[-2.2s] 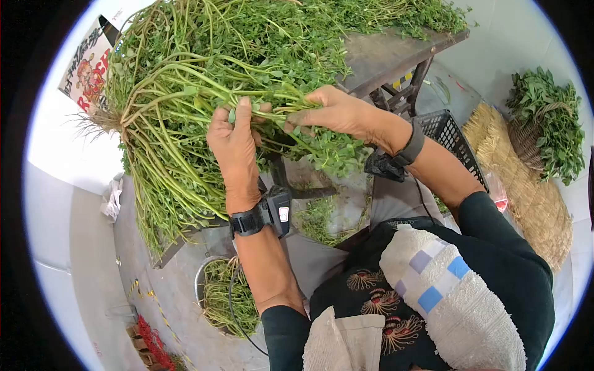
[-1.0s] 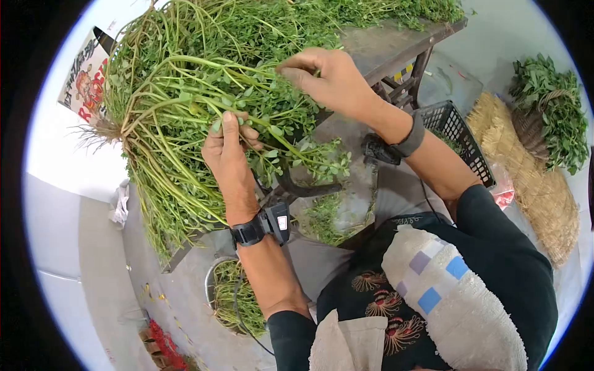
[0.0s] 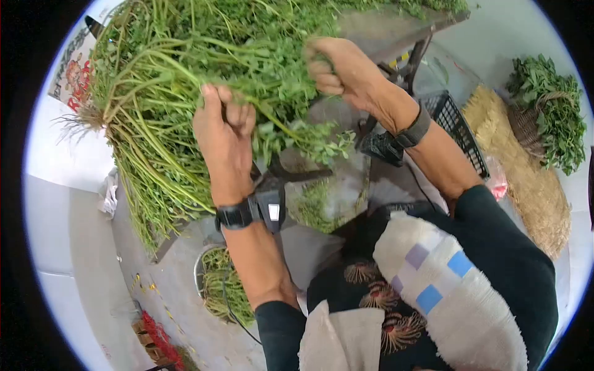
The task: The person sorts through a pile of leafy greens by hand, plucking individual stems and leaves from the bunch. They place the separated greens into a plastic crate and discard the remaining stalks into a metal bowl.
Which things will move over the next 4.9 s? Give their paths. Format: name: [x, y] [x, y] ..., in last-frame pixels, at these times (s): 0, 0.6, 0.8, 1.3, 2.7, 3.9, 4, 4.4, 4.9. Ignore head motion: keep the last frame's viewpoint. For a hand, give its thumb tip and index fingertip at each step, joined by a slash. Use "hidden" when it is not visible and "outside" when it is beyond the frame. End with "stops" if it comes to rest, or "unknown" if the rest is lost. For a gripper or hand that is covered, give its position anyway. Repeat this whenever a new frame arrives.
rooted bunch of leafy greens: [162, 104] [169, 105] [168, 104] [159, 112] [157, 123] [153, 158] [157, 149] [161, 129] [169, 126]
handful of leafy sprigs: [304, 60] [326, 81] [307, 61] hidden hidden hidden hidden [321, 142] [330, 165]
left hand: [203, 88]/[225, 101] [191, 102]/[214, 122] [205, 97]/[220, 120] [209, 105]/[212, 107] [212, 114]/[224, 121] [234, 109]/[245, 114] [230, 107]/[244, 111] [229, 99]/[238, 100] [277, 112]/[282, 121]
right hand: [308, 50]/[315, 61] [311, 68]/[313, 82] [288, 57]/[285, 70] [247, 141]/[255, 134] [203, 80]/[201, 85] [282, 116]/[292, 112] [296, 89]/[301, 92] [296, 123]/[299, 129] [302, 159]/[299, 158]

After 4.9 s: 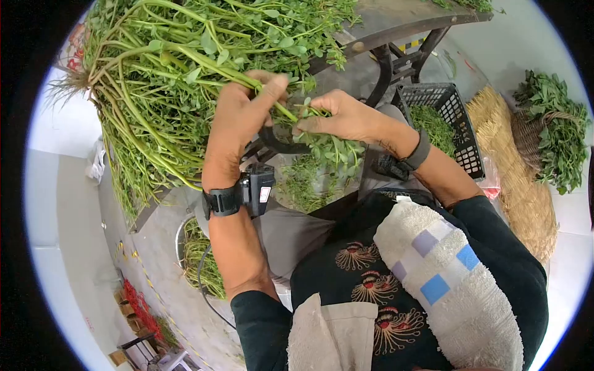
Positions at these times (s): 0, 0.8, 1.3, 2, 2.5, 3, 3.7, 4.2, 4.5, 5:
rooted bunch of leafy greens: [153, 82] [162, 70] [157, 62] [148, 69] [144, 74] [149, 73] [146, 75] [141, 79] stops
handful of leafy sprigs: [329, 139] [441, 92] hidden hidden hidden hidden hidden hidden hidden hidden
handful of leafy sprigs: hidden hidden [300, 120] [336, 50] [231, 68] [296, 64] [264, 54] [247, 78] [243, 94] [242, 90]
left hand: [278, 72]/[282, 84] [245, 60]/[256, 97] [256, 70]/[272, 93] [232, 90]/[246, 109] [235, 105]/[251, 111] [226, 104]/[230, 102] [214, 92]/[219, 105] [202, 89]/[217, 103] [204, 89]/[220, 101] [207, 92]/[214, 99]
right hand: [300, 128]/[296, 128] [444, 70]/[446, 70] [290, 133]/[283, 138] [319, 55]/[312, 49] [228, 74]/[229, 60] [281, 55]/[276, 58] [249, 66]/[243, 62] [229, 91]/[234, 97] [227, 122]/[233, 106] [228, 111]/[232, 111]

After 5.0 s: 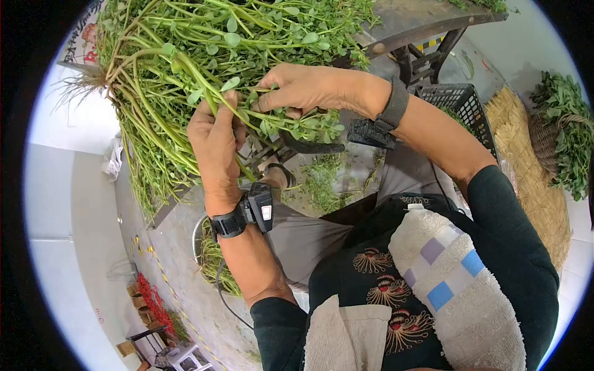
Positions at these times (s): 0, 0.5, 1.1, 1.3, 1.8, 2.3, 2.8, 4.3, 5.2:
rooted bunch of leafy greens: [162, 80] [163, 81] [163, 77] [164, 78] [159, 78] [158, 78] [162, 80] [173, 60] [162, 73]
handful of leafy sprigs: [265, 91] [253, 109] [269, 167] [299, 93] [275, 114] [318, 85] [315, 122] [314, 133] [364, 166]
left hand: [229, 92]/[237, 100] [225, 95]/[231, 110] [221, 89]/[225, 108] [226, 84]/[236, 105] [218, 80]/[235, 102] [216, 89]/[228, 105] [223, 94]/[237, 105] [239, 82]/[250, 94] [236, 74]/[250, 84]
right hand: [251, 112]/[255, 112] [250, 117]/[248, 107] [283, 180]/[277, 176] [286, 112]/[282, 107] [266, 128]/[278, 121] [296, 101]/[309, 98] [303, 137]/[313, 130] [322, 130]/[321, 119] [347, 168]/[344, 157]

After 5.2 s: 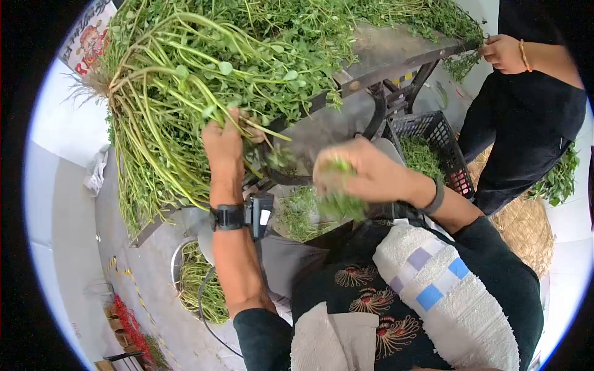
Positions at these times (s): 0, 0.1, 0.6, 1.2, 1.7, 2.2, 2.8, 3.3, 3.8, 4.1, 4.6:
rooted bunch of leafy greens: [167, 93] [168, 90] [167, 95] [170, 86] [182, 93] [219, 80] [231, 81] [227, 80] [217, 89] [186, 85] [168, 86]
handful of leafy sprigs: [340, 187] [332, 142] [270, 100] [304, 125] [311, 136] [315, 139] [457, 144] hidden hidden hidden hidden
left hand: [232, 104]/[243, 114] [237, 104]/[249, 114] [243, 105]/[245, 112] [249, 82]/[257, 96] [252, 87]/[264, 97] [236, 97]/[247, 110] [240, 93]/[248, 111] [238, 96]/[245, 114] [239, 102]/[245, 113] [241, 103]/[251, 113] [239, 112]/[238, 109]
right hand: [325, 189]/[323, 179] [313, 148]/[312, 141] [271, 111]/[276, 104] [297, 120]/[294, 114] [289, 120]/[284, 120] [326, 128]/[325, 126] [456, 133]/[454, 136] [459, 148]/[456, 151] [454, 151]/[452, 146] [451, 144]/[451, 143] [358, 49]/[352, 51]

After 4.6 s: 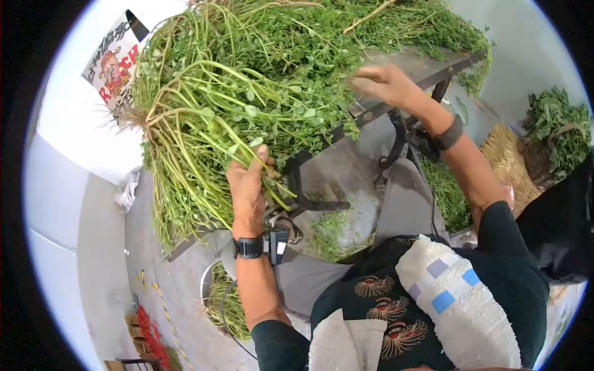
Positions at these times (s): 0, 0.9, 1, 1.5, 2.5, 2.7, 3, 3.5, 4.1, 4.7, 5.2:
rooted bunch of leafy greens: [200, 125] [179, 132] [171, 136] [166, 152] [185, 141] [193, 143] [193, 142] [186, 146] [184, 153] stops
left hand: [262, 148]/[262, 144] [234, 159]/[220, 153] [222, 159]/[211, 153] [211, 119]/[204, 106] [242, 135]/[235, 128] [240, 132]/[238, 126] [242, 129]/[243, 121] [225, 130]/[242, 122] [229, 117]/[244, 117] [228, 124]/[248, 124] [236, 119]/[255, 121]
right hand: [361, 84]/[358, 85] [238, 112]/[246, 107] [235, 115]/[239, 108] [238, 157]/[232, 144] [270, 99]/[284, 99] [271, 104]/[278, 99] [279, 93]/[272, 97] [251, 119]/[262, 109] [254, 128]/[252, 134] [281, 83]/[281, 74] [292, 131]/[291, 129]

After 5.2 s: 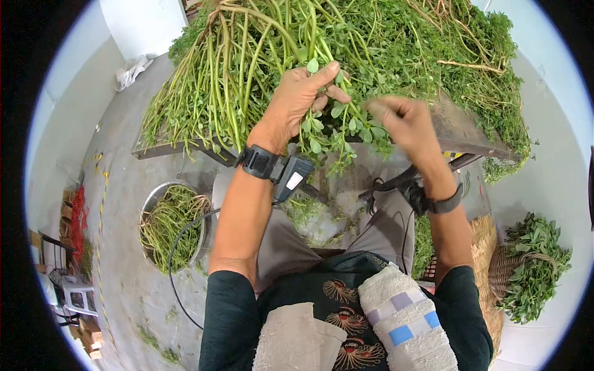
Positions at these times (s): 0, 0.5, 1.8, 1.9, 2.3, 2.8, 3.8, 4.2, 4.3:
leafy green sprig: hidden hidden hidden hidden hidden hidden [364, 66] [400, 123] [391, 135]
left hand: [337, 63]/[346, 77] [331, 60]/[344, 80] [331, 60]/[347, 76] [331, 62]/[346, 78] [334, 64]/[351, 74] [340, 67]/[350, 82] [343, 75]/[352, 87] [354, 80]/[354, 84] [355, 79]/[352, 84]
right hand: [373, 112]/[369, 108] [376, 109]/[373, 103] [363, 113]/[352, 108] [357, 120]/[349, 115] [338, 129]/[331, 139] [349, 139]/[349, 145] [359, 74]/[364, 76] [406, 93]/[398, 101] [390, 113]/[382, 112]

